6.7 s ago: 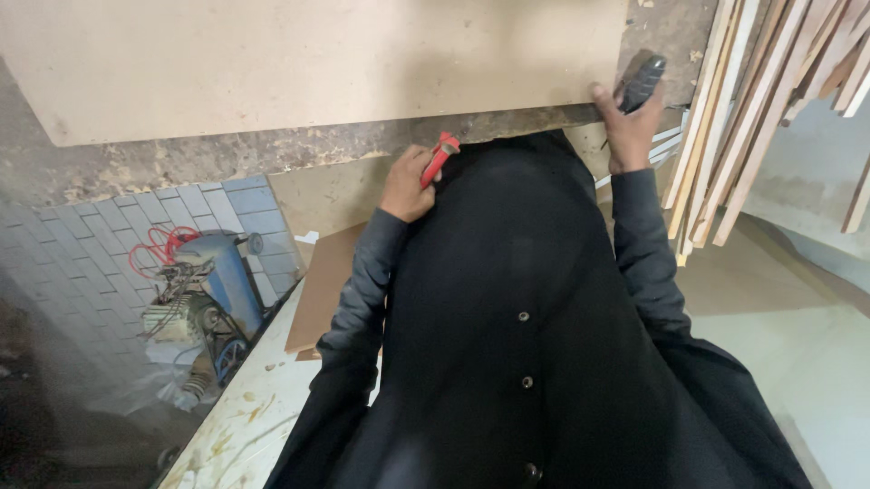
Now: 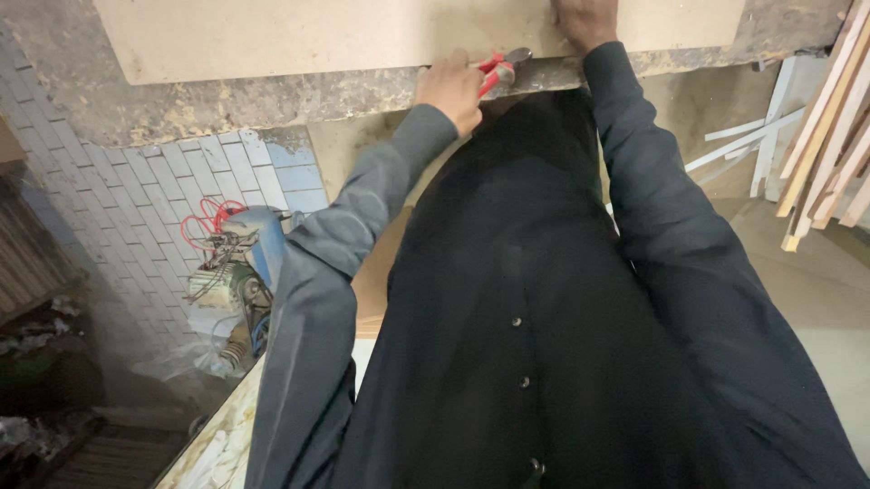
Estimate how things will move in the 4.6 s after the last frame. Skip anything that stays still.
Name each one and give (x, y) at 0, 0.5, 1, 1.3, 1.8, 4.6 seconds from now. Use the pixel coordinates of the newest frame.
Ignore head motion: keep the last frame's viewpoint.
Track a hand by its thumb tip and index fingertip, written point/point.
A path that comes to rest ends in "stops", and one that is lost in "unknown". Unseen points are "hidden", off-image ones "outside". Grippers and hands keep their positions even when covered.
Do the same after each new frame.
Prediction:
red-handled cutting pliers: (496, 68) (497, 66) (505, 77) (494, 75) (389, 165) hidden
black-handled screwdriver: hidden hidden outside outside outside (366, 2)
left hand: (480, 95)/(480, 89) (488, 91)/(481, 78) (498, 105)/(497, 103) (489, 129)/(495, 113) (396, 185)/(387, 156) outside

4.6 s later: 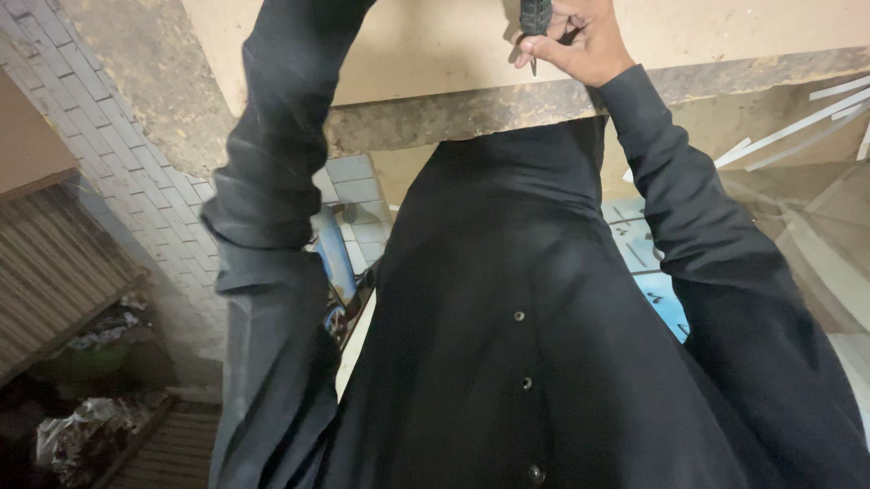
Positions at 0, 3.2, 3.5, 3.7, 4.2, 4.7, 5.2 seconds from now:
red-handled cutting pliers: hidden hidden outside (475, 1) (483, 2) outside outside
black-handled screwdriver: (534, 19) (552, 7) (546, 8) (539, 9) (536, 35) (546, 33) outside
right hand: (527, 43)/(539, 43) (542, 19)/(566, 9) (536, 24)/(562, 19) (533, 31)/(553, 14) (534, 57)/(537, 4) (542, 60)/outside (635, 28)/outside

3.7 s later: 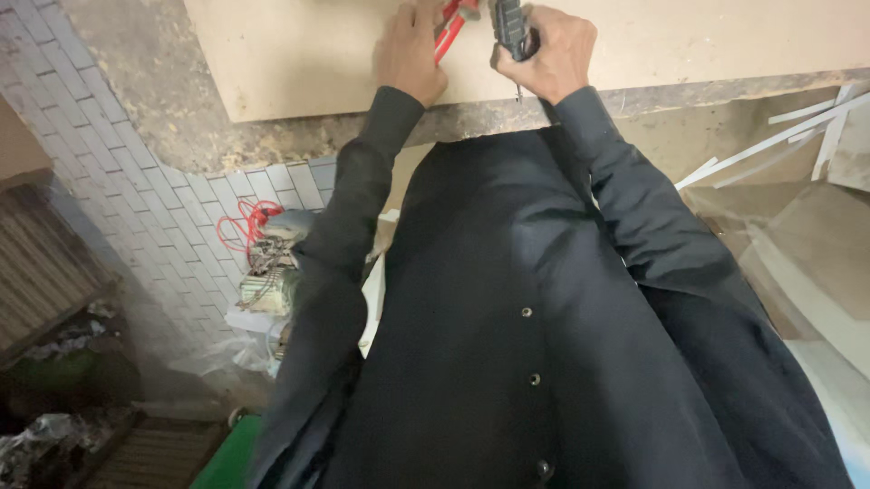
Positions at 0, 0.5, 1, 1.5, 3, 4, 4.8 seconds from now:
red-handled cutting pliers: (453, 19) (461, 20) (464, 9) (463, 18) (485, 90) (491, 119) (331, 190)
black-handled screwdriver: (510, 29) (507, 51) (516, 50) (616, 6) (552, 70) (558, 64) (535, 34)
left hand: (428, 52)/(432, 7) (446, 47)/(446, 9) (443, 42)/(443, 1) (441, 54)/(449, 21) (483, 106)/(479, 80) (479, 164)/(479, 145) (346, 209)/(343, 188)
right hand: (505, 48)/(523, 33) (506, 72)/(507, 23) (513, 74)/(517, 17) (597, 49)/outside (522, 91)/(554, 50) (528, 90)/(556, 47) (502, 58)/(522, 15)

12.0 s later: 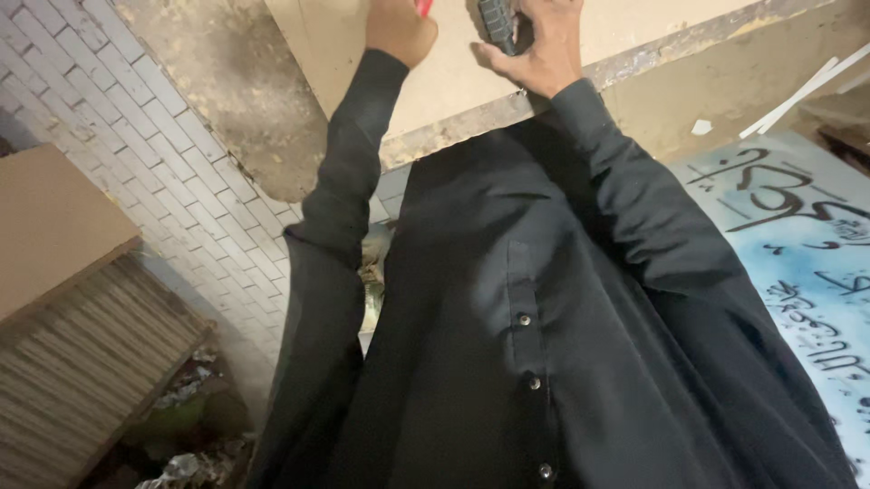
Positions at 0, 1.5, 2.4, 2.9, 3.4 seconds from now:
red-handled cutting pliers: (424, 7) outside (440, 68) (481, 106) (479, 105)
black-handled screwdriver: (498, 24) (553, 26) (556, 62) (558, 80) (558, 78)
left hand: (423, 22)/(420, 8) (438, 21)/outside (432, 100)/(433, 85) (468, 126)/(469, 92) (461, 144)/(464, 129)
right hand: (489, 50)/(513, 9) (524, 57)/(547, 19) unknown

